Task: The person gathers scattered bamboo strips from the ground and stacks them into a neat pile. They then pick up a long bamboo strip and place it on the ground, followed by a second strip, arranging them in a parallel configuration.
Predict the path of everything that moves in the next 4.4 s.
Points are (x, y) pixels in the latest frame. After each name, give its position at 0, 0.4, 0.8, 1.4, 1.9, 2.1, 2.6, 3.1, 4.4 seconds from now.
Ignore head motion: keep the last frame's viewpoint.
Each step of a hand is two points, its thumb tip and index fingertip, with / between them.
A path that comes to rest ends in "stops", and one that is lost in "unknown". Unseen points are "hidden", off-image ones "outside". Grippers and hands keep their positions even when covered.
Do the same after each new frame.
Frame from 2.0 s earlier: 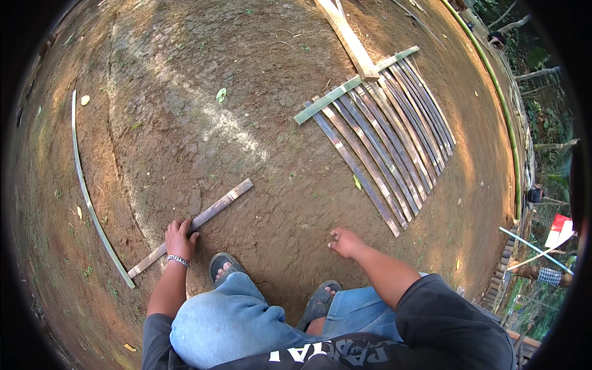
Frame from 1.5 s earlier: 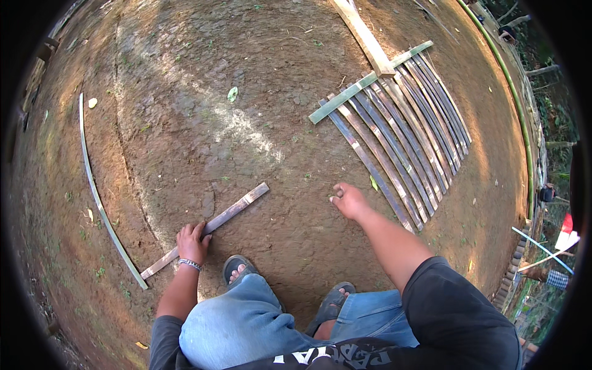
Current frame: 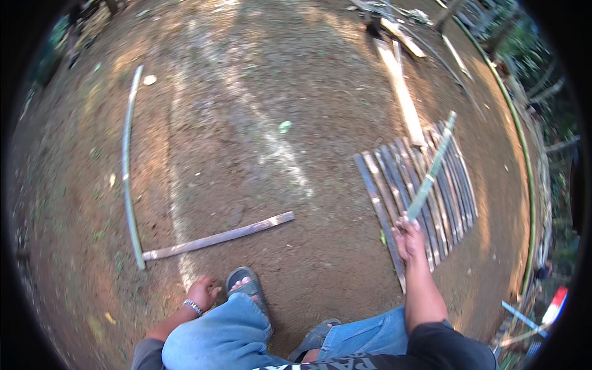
long green bamboo strip: (435, 168) (329, 131) (233, 138) (246, 132) (258, 142) stops
left hand: (219, 291)/(215, 282) (223, 290)/(220, 281) (217, 304)/(212, 295) (213, 310)/(207, 302) (214, 311)/(208, 304) (212, 312)/(207, 305) (211, 311)/(206, 304) (213, 314)/(208, 306) (213, 316)/(208, 309)
right hand: (403, 220)/(403, 214) (321, 233)/(320, 221) (276, 226)/(273, 217) (275, 214)/(274, 208) (287, 222)/(293, 215) (291, 221)/(297, 215) (292, 216)/(297, 214) stops

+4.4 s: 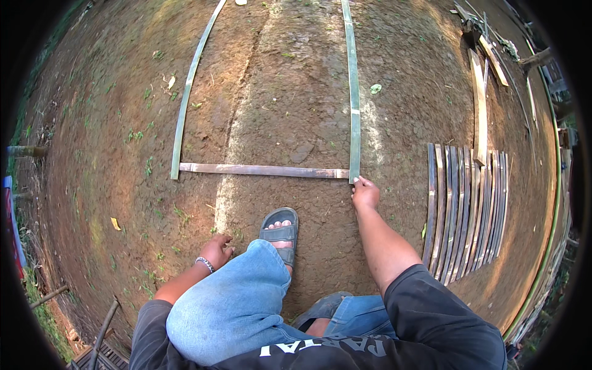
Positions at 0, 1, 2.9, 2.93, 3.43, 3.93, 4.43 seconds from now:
long green bamboo strip: (354, 93) (355, 93) (379, 74) (379, 74) hidden hidden hidden
left hand: (232, 250)/(229, 240) (234, 252)/(232, 243) (239, 109)/(246, 108) (240, 104)/(245, 106) (445, 111)/(445, 107) (470, 175)/(474, 173) outside/(493, 356)
right hand: (354, 179)/(356, 178) (354, 184)/(366, 179) (395, 290)/(395, 285) (395, 298)/(399, 292) outside outside unknown

